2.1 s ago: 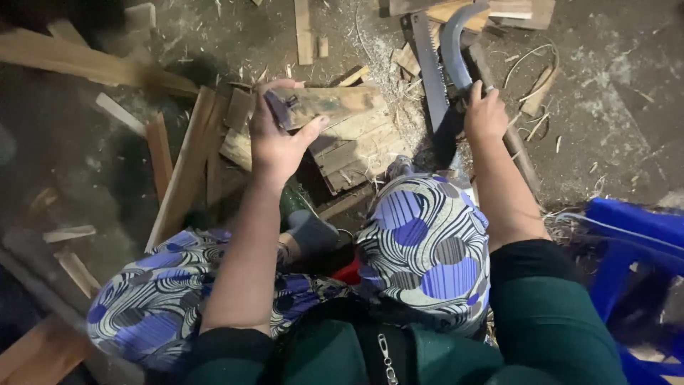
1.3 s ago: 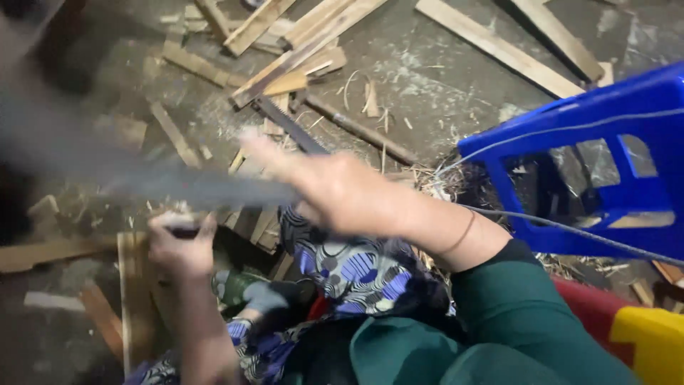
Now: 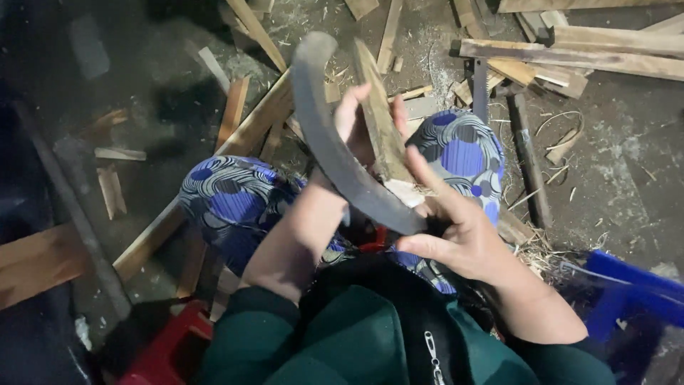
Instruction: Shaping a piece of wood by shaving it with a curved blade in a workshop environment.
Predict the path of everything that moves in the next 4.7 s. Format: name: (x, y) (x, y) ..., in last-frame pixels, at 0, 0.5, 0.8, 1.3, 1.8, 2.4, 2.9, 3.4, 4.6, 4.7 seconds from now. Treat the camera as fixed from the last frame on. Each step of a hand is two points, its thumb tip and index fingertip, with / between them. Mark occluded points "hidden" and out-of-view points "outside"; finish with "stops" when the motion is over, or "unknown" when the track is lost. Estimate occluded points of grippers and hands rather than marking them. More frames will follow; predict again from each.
curved blade knife: (347, 180) (380, 185) (381, 186) (373, 186) (363, 179) (362, 163) (350, 174) (347, 171) (354, 166) (355, 165)
short wooden slat: (382, 123) (379, 115) (379, 108) (375, 113) (369, 112) (345, 114) (367, 112) (342, 112) (355, 113) (355, 112)
left hand: (371, 84)/(387, 95) (349, 41)/(393, 76) (349, 55)/(390, 60) (336, 48)/(383, 53) (339, 36)/(372, 61) (303, 76)/(338, 81) (343, 48)/(374, 76) (323, 107)/(324, 77) (320, 54)/(351, 65) (322, 51)/(350, 66)
right hand: (401, 247)/(415, 156) (404, 254)/(411, 161) (402, 255)/(416, 168) (397, 253)/(408, 169) (387, 240)/(397, 167) (381, 217)/(384, 160) (375, 228)/(381, 157) (372, 217)/(376, 161) (376, 216)/(380, 150) (375, 217)/(379, 150)

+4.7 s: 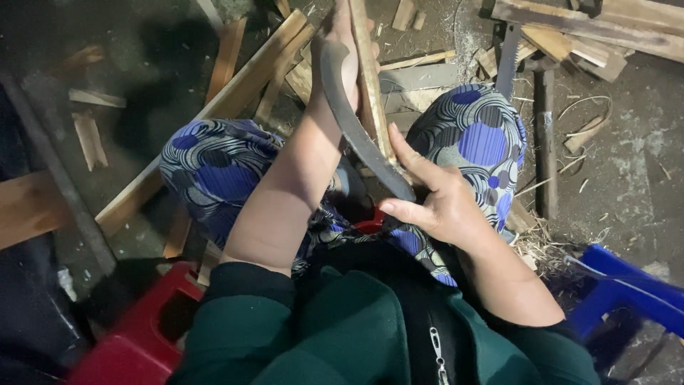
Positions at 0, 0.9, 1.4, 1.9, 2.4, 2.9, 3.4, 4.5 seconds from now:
curved blade knife: (366, 147) (365, 135) (366, 122) (364, 77) (360, 75) (348, 98) (350, 102) (359, 91)
short wooden slat: (370, 80) (334, 73) (357, 99) (364, 128) (341, 93) (361, 97) (366, 91) (372, 92)
left hand: outside/(368, 20) (295, 26)/(323, 37) (354, 79)/(365, 94) (362, 84)/(375, 99) (345, 106)/(327, 62) (365, 124)/(337, 94) (362, 117)/(336, 90) (362, 115)/(340, 83)
right hand: (382, 208)/(395, 131) (393, 198)/(391, 138) (378, 171)/(375, 126) (369, 98)/(378, 131) (379, 82)/(369, 120) (370, 132)/(372, 100) (365, 140)/(366, 101) (378, 127)/(373, 94)

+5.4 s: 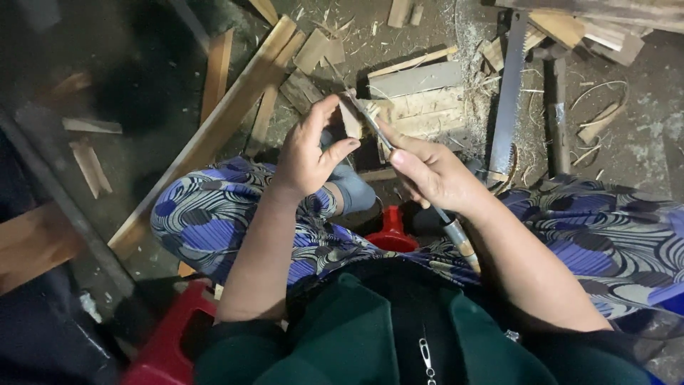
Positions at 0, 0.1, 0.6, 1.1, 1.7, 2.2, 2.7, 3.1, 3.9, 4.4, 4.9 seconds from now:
curved blade knife: (374, 126) (388, 123) (354, 129) (349, 131) (351, 130) (370, 122) (407, 112) (403, 111) (384, 107) (376, 110) (344, 130)
short wooden slat: (355, 118) (352, 119) (350, 123) (359, 125) (356, 125) (356, 132) (355, 126) (345, 125) (151, 151) (341, 112) (362, 130)
left hand: (358, 143)/(338, 98) (357, 145)/(337, 100) (356, 146)/(328, 115) (361, 153)/(331, 125) (364, 155)/(331, 128) (366, 157)/(330, 130) (358, 153)/(324, 125) (369, 116)/(341, 104) (100, 139)/(65, 116) (332, 134)/(324, 67) (322, 134)/(333, 105)
right hand: (400, 152)/(378, 124) (405, 145)/(383, 121) (378, 157)/(363, 115) (381, 159)/(366, 131) (386, 155)/(370, 127) (377, 157)/(369, 131) (408, 123)/(401, 143) (397, 125)/(395, 124) (390, 120)/(384, 126) (391, 141)/(382, 93) (364, 174)/(367, 124)

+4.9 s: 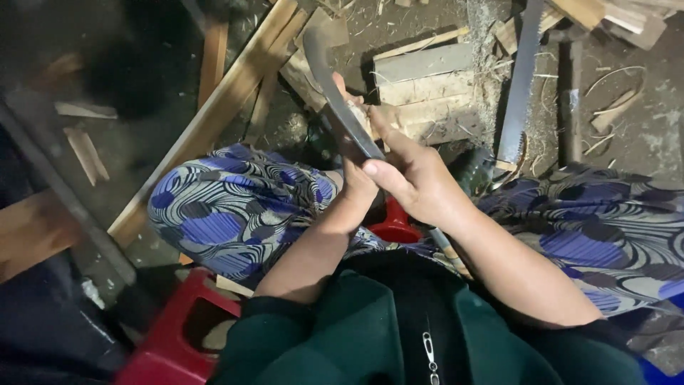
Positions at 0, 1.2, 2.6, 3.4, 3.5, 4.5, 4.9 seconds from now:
curved blade knife: (347, 118) (358, 145) (515, 38) (343, 134) (342, 134) (342, 141) (350, 143)
short wooden slat: (366, 118) (376, 123) (252, 148) (372, 132) (375, 128) (384, 133) (391, 136)
left hand: (324, 121)/(336, 90) (384, 23)/outside (226, 161)/(207, 141) (357, 135)/(344, 111) (345, 134)/(351, 115) (364, 167)/(344, 122) (342, 101)/(325, 49)
right hand: (368, 165)/(372, 112) (369, 162)/(361, 125) (499, 68)/(500, 31) (361, 179)/(375, 112) (359, 185)/(371, 121) (362, 186)/(358, 139) (372, 182)/(365, 139)

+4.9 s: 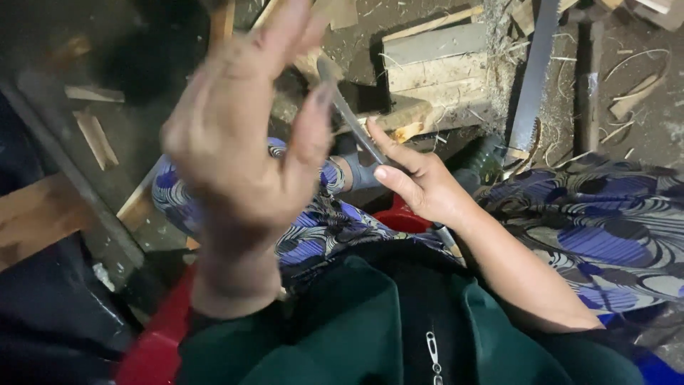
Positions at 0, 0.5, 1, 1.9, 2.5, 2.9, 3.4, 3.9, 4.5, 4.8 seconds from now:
curved blade knife: (356, 128) (400, 106) (393, 107) (396, 119) (475, 92) (341, 153) (332, 157) (351, 137) (381, 125) (393, 115)
short wooden slat: (398, 121) (381, 127) (403, 134) (402, 138) (369, 136) (378, 131) (379, 135) (380, 138) (379, 133) (390, 138)
left hand: (345, 80)/(327, 21) (369, 124)/(373, 91) (398, 151)/(392, 124) (400, 158)/(395, 113) (368, 156)/(344, 122) (358, 172)/(338, 141) (356, 181)/(338, 153) (360, 180)/(340, 148) (366, 169)/(365, 132) (385, 171)/(382, 133)
right hand: (378, 169)/(372, 125) (406, 153)/(406, 106) (401, 162)/(405, 107) (410, 171)/(409, 114) (463, 120)/(472, 74) (367, 198)/(376, 133) (359, 203)/(366, 139) (368, 179)/(380, 132) (385, 167)/(396, 131) (405, 147)/(404, 147)

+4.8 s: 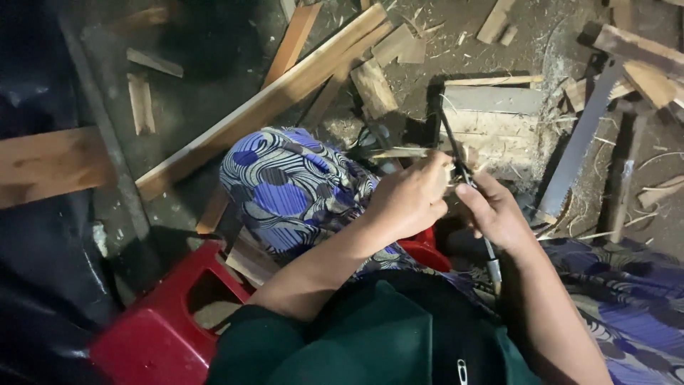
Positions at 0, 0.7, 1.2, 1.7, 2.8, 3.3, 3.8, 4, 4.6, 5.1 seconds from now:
curved blade knife: (456, 153) (475, 146) (466, 168) (457, 178) (471, 123) (385, 174) (438, 150) (377, 171) (444, 142) (477, 126)
short wooden slat: (454, 173) (447, 185) (423, 197) (335, 175) (355, 166) (420, 174) (409, 185) (433, 174) (363, 167) (329, 166)
left hand: (440, 202)/(448, 167) (472, 193)/(461, 163) (412, 220)/(405, 208) (240, 184)/(242, 158) (219, 239)/(260, 206) (345, 216)/(358, 184) (355, 219)/(344, 189) (372, 215)/(357, 206) (302, 192)/(283, 181) (215, 192)/(217, 184)
right hand: (462, 185)/(458, 185) (478, 173)/(472, 187) (472, 182)/(459, 166) (461, 203)/(487, 138) (475, 155)/(507, 123) (419, 236)/(455, 158) (450, 197)/(478, 134) (424, 207)/(453, 137) (441, 167)/(470, 130) (468, 148)/(501, 123)

